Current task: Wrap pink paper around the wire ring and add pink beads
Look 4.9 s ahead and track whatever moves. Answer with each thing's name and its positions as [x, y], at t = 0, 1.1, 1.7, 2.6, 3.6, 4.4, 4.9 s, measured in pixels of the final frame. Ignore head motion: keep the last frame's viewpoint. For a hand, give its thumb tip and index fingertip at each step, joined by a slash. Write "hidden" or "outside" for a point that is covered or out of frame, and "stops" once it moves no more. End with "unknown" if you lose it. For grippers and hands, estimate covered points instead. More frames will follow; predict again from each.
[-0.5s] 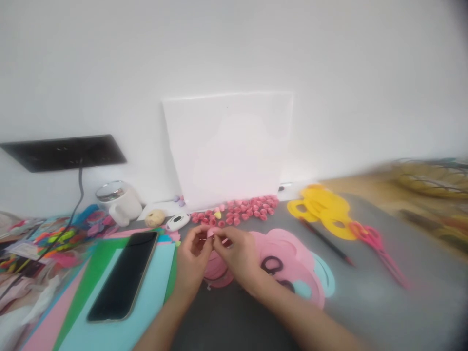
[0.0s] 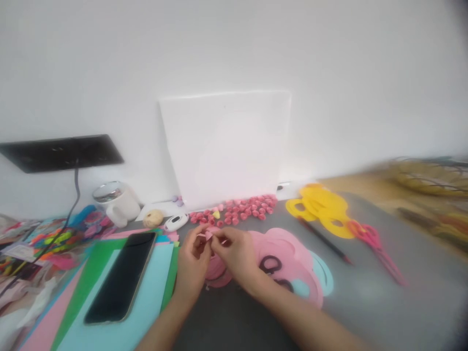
black-handled scissors: [267, 274] [264, 286] [265, 273] [236, 265] [242, 272] [242, 271] [247, 278]
thin white tape ring: [213, 267] [216, 264] [215, 264] [208, 255] [204, 268] [204, 270] [210, 274]
left hand: [213, 238]/[209, 228] [216, 256]/[229, 249] [215, 258]/[228, 253] [215, 245]/[221, 241] [209, 235]/[207, 228] [216, 240]/[214, 233] [224, 247]/[223, 241]
right hand: [217, 238]/[210, 241] [274, 268]/[256, 271] [273, 278]/[257, 263] [232, 257]/[226, 254] [253, 281]/[241, 278] [263, 281]/[249, 283] [244, 279]/[235, 275]

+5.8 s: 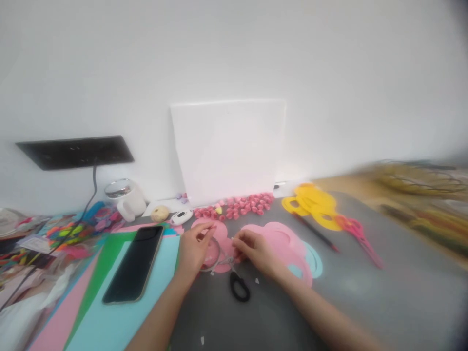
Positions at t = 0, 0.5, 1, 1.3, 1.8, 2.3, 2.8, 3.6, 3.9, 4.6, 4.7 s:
left hand: [218, 229]/[217, 225] [219, 226]/[218, 220] [217, 226]/[215, 220] [217, 227]/[216, 221] [220, 230]/[219, 224] [209, 222]/[206, 215] [211, 223]/[206, 216] [217, 228]/[216, 220] [218, 229]/[219, 221] [216, 229]/[216, 221] [216, 228]/[214, 221]
right hand: [232, 238]/[237, 245] [218, 221]/[224, 219] [223, 224]/[226, 222] [224, 222]/[227, 229] [227, 228]/[225, 235] [222, 221]/[218, 228] [221, 221]/[218, 223] [222, 222]/[220, 226] stops

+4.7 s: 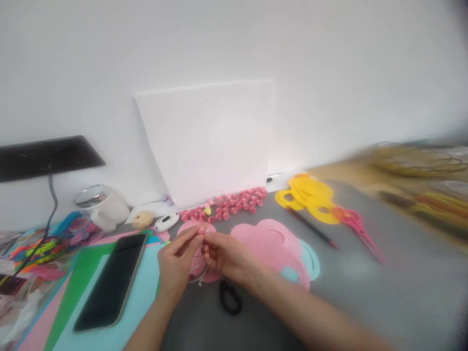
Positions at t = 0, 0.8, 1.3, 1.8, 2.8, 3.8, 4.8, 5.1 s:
left hand: [200, 238]/[198, 228] [199, 235]/[195, 224] [202, 239]/[200, 230] [206, 241]/[208, 233] [203, 241]/[203, 232] [196, 232]/[196, 225] [200, 233]/[199, 223] [200, 232]/[200, 222]

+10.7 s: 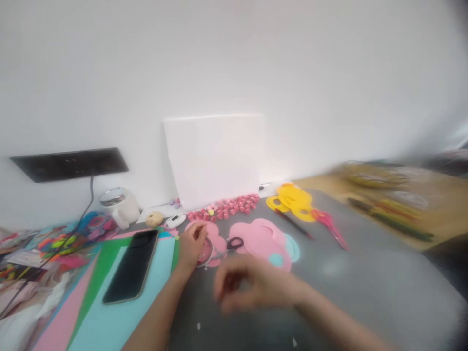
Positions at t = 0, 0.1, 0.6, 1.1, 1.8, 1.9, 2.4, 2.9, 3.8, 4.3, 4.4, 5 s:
pink paper spiral cutout: [263, 232] [263, 232] [260, 230] [231, 217] [205, 217] [207, 220] [208, 238] [212, 243] [218, 241] [215, 242] stops
left hand: [207, 228]/[208, 227] [208, 228]/[209, 228] [210, 231]/[213, 227] [220, 235]/[208, 213] [208, 223]/[208, 222] [207, 221]/[204, 218] [203, 223]/[203, 227] [205, 224]/[207, 227] stops

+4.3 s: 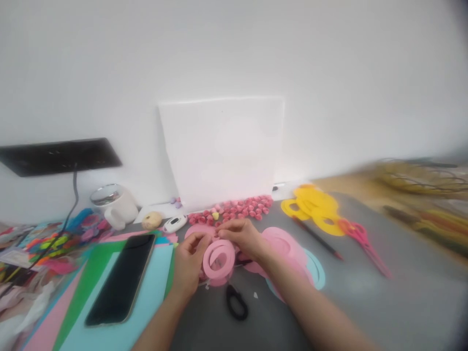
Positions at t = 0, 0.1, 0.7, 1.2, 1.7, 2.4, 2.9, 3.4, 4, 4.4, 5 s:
pink paper spiral cutout: [219, 258] [219, 258] [218, 258] [228, 270] [228, 269] [227, 269] [227, 269] [228, 271] [228, 275] [227, 274] [225, 271]
right hand: [217, 234]/[217, 234] [217, 233]/[217, 232] [219, 232]/[217, 225] [216, 237]/[218, 227] [217, 236]/[215, 223] [217, 236]/[217, 225] [218, 236]/[226, 231] [221, 232]/[228, 234] [218, 239]/[225, 239] [223, 234]/[228, 234] [218, 234]/[220, 233]

